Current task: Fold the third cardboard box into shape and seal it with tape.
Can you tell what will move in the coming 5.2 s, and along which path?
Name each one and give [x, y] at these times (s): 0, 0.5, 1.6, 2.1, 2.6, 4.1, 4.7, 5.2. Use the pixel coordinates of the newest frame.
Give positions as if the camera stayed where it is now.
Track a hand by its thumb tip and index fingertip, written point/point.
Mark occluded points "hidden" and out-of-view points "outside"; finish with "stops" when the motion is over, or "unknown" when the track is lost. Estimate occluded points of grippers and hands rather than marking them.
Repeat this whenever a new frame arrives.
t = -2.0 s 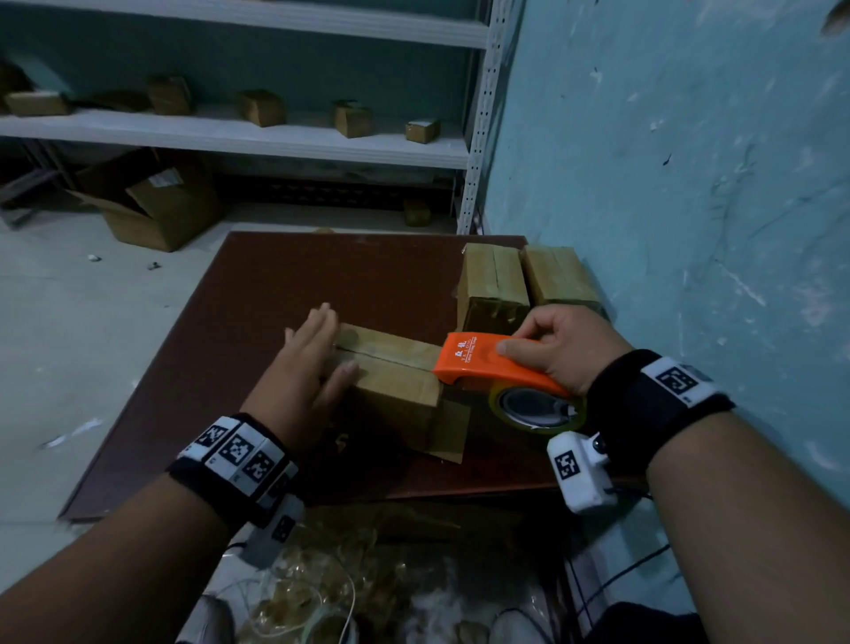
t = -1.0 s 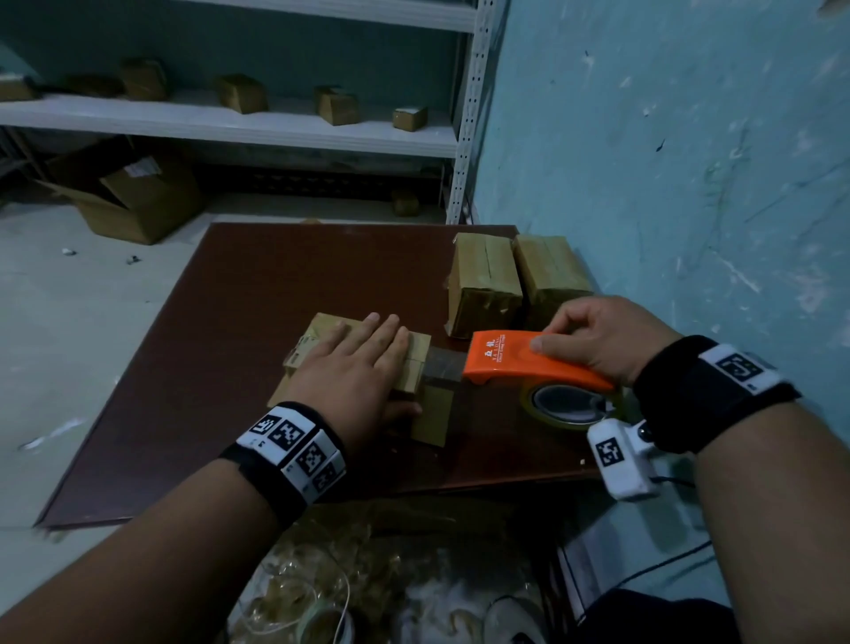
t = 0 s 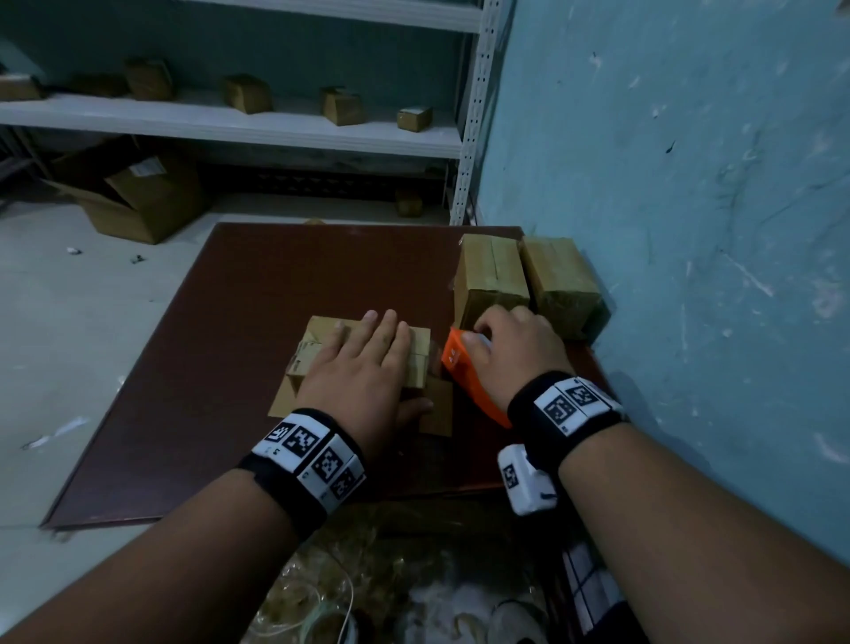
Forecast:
small brown cardboard box: [375, 369] [369, 364] [362, 359] [363, 360] [366, 364] [379, 354] [366, 337] [361, 341]
orange tape dispenser: [475, 377] [507, 370] [507, 370] [507, 370] [507, 370] [479, 359] [457, 350] [444, 363]
left hand: [430, 394]/[406, 317] [426, 394]/[405, 317] [360, 335]/[305, 308] [290, 325]/[292, 330] unknown
right hand: [462, 329]/[475, 330] [439, 329]/[433, 340] [378, 323]/[409, 321] [413, 319]/[414, 327] [412, 324]/[413, 338] [470, 375]/[493, 328] [461, 372]/[449, 297] [449, 385]/[437, 310]

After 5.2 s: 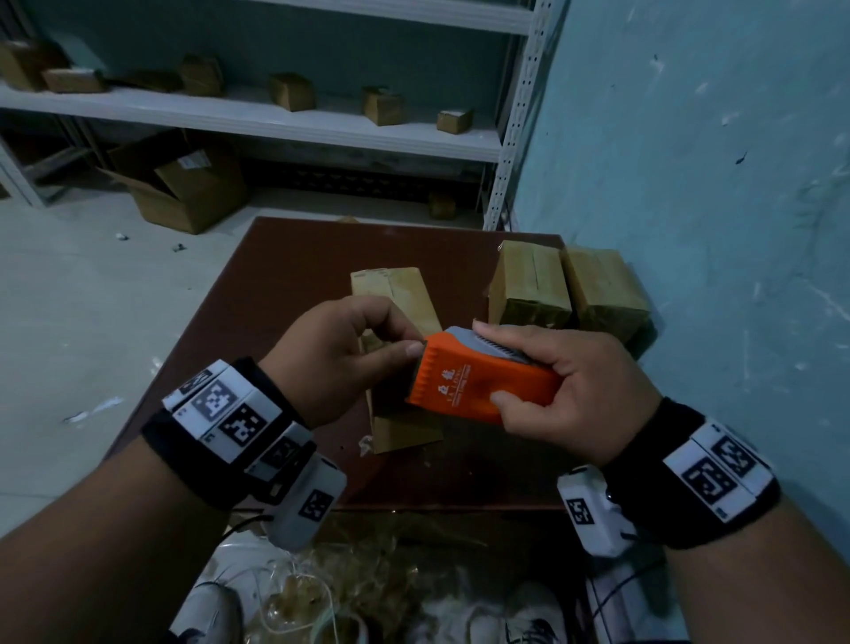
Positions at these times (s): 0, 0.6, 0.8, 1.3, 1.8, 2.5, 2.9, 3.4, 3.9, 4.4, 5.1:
small brown cardboard box: [397, 343] [397, 343] [397, 343] [407, 332] [413, 340] [416, 350] [420, 355] [421, 355] [430, 366] stops
orange tape dispenser: [485, 377] [517, 359] [501, 357] [497, 347] [503, 349] [531, 352] [546, 335] [502, 377] [552, 377] stops
left hand: [424, 347]/[411, 346] [368, 359]/[354, 368] [380, 359]/[352, 368] [392, 339]/[367, 294] [418, 350]/[425, 332] [416, 362]/[420, 351] [417, 374]/[421, 363] [420, 359]/[418, 359] [433, 377]/[430, 376] [420, 410]/[425, 376] [419, 403]/[430, 354]
right hand: [490, 401]/[479, 320] [508, 375]/[513, 311] [493, 371]/[501, 312] [485, 362]/[500, 311] [484, 371]/[498, 318] [517, 366]/[532, 312] [533, 334]/[557, 319] [486, 373]/[512, 347] [467, 344]/[463, 338] [448, 384]/[443, 329] [434, 370]/[468, 317]

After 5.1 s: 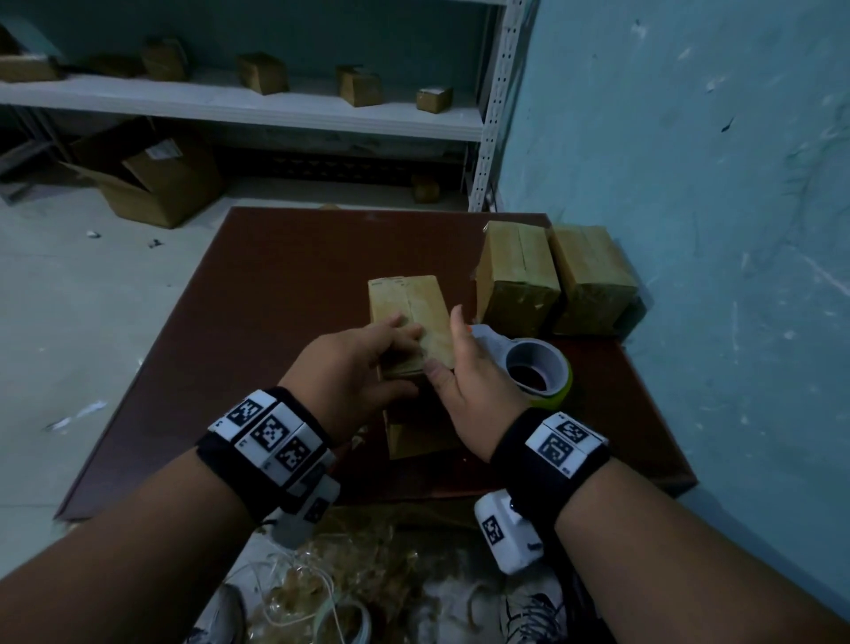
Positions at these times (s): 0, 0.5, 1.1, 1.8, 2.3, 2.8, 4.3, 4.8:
small brown cardboard box: [414, 351] [416, 343] [413, 331] [406, 333] [373, 329] [381, 311] [405, 322] [405, 322]
orange tape dispenser: [522, 364] [522, 364] [522, 364] [496, 366] [503, 336] [516, 315] [486, 337] [491, 334]
left hand: [409, 392]/[418, 342] [378, 285]/[396, 305] [403, 312]/[388, 274] [381, 336]/[392, 284] [382, 349]/[322, 281] [360, 363]/[366, 262] [378, 313]/[379, 307] [409, 318]/[407, 284]
right hand: [422, 359]/[455, 302] [437, 327]/[473, 300] [471, 300]/[447, 301] [460, 373]/[506, 331] [499, 344]/[508, 310] [514, 293]/[517, 287] [497, 350]/[491, 287] [499, 348]/[495, 283]

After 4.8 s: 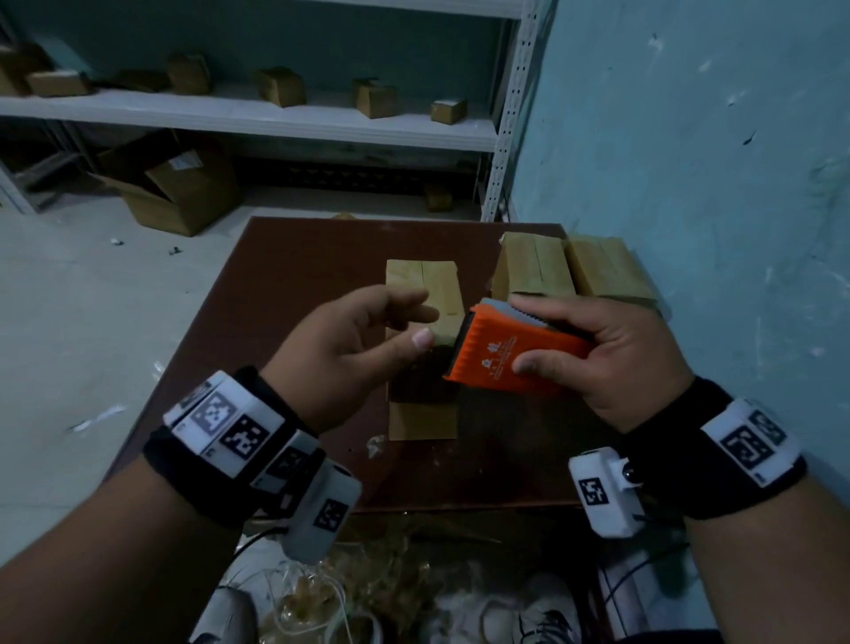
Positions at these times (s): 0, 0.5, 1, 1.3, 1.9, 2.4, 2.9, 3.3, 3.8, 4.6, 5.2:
small brown cardboard box: [424, 335] [424, 335] [424, 335] [424, 335] [439, 317] [434, 332] [432, 336] [440, 350] [435, 354] stops
orange tape dispenser: [518, 349] [520, 353] [541, 352] [528, 347] [535, 339] [553, 349] [537, 347] [525, 352] [564, 376] stops
left hand: [432, 331]/[429, 296] [417, 329]/[412, 334] [399, 344]/[377, 349] [397, 336]/[367, 335] [445, 344]/[454, 317] [427, 357]/[450, 333] [425, 362]/[449, 339] [440, 373]/[456, 351] [440, 377]/[451, 352] [441, 391]/[451, 368] [419, 368]/[397, 334]
right hand: [520, 361]/[517, 296] [525, 365]/[518, 300] [534, 361]/[532, 306] [517, 352]/[522, 302] [518, 349]/[527, 304] [529, 356]/[541, 307] [506, 348]/[531, 320] [501, 357]/[529, 343] [494, 325]/[490, 323] [479, 338]/[471, 357] [474, 341]/[474, 341]

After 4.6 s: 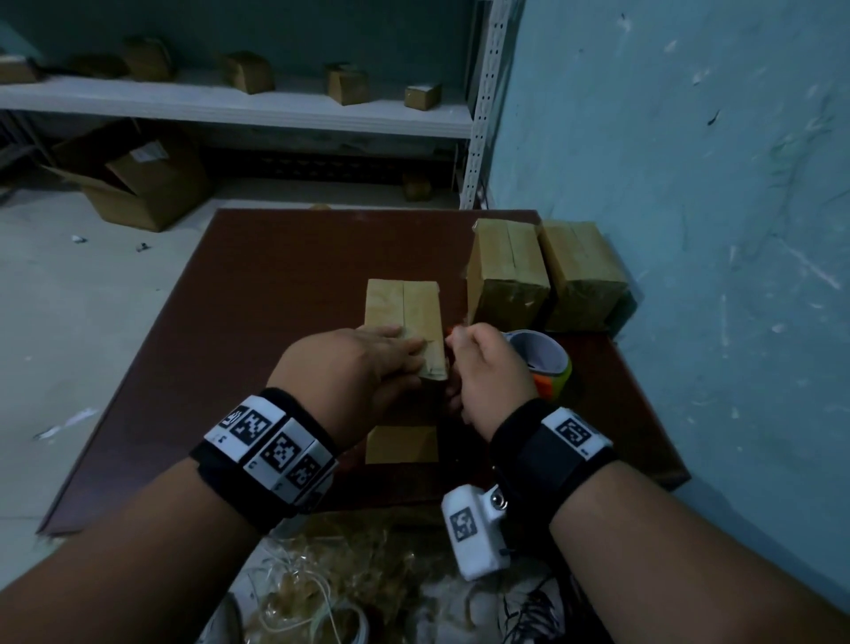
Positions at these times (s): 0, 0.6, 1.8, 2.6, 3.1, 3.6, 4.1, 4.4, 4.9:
small brown cardboard box: [405, 356] [404, 349] [395, 353] [392, 353] [390, 352] [386, 339] [372, 320] [378, 298] [396, 319]
left hand: [412, 381]/[422, 358] [388, 359]/[366, 325] [395, 400]/[369, 380] [389, 392]/[360, 387] [377, 386]/[364, 377] [379, 346]/[335, 297] [337, 283]/[322, 298] [315, 299]/[338, 310] [366, 285]/[364, 324]
right hand: [449, 326]/[443, 346] [445, 330]/[446, 330] [408, 345]/[434, 313] [405, 367]/[402, 312] [437, 355]/[412, 316] [446, 330]/[442, 306] [447, 329]/[437, 293] [425, 312]/[445, 286] [433, 328]/[436, 282]

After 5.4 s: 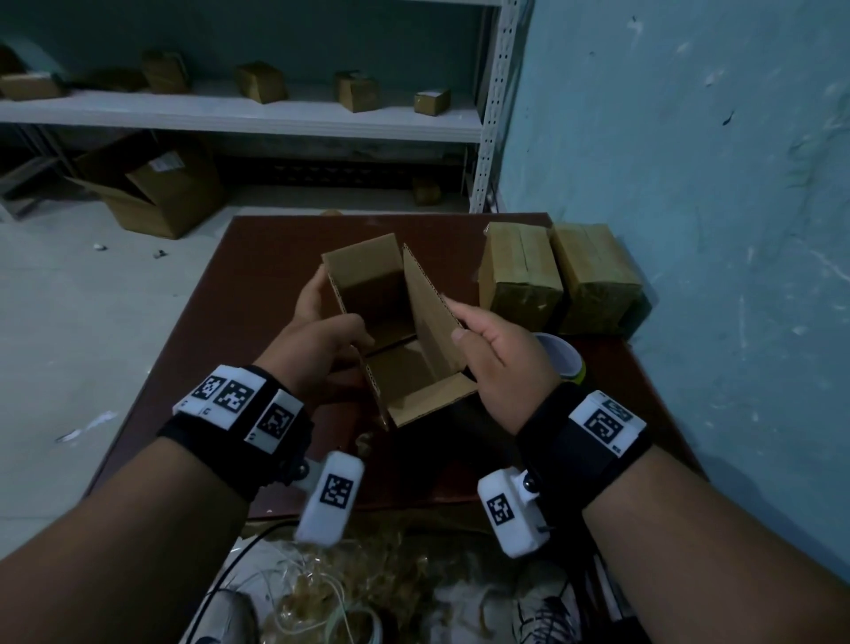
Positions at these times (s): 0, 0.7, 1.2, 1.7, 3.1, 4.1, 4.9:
small brown cardboard box: [398, 335] [410, 362] [404, 360] [415, 366] [421, 375] [431, 396] [417, 405]
orange tape dispenser: [554, 360] [554, 360] [554, 360] [554, 360] [515, 353] [453, 344] [381, 346]
left hand: [369, 342]/[342, 264] [366, 318]/[356, 329] [365, 317]/[363, 320] [404, 329]/[382, 345] [395, 324]/[404, 315] [400, 294]/[419, 326] [345, 334]/[351, 347]
right hand: [460, 325]/[445, 295] [462, 312]/[473, 323] [456, 320]/[467, 306] [447, 341]/[466, 336] [503, 368]/[511, 321] [450, 272]/[482, 318] [414, 291]/[429, 307]

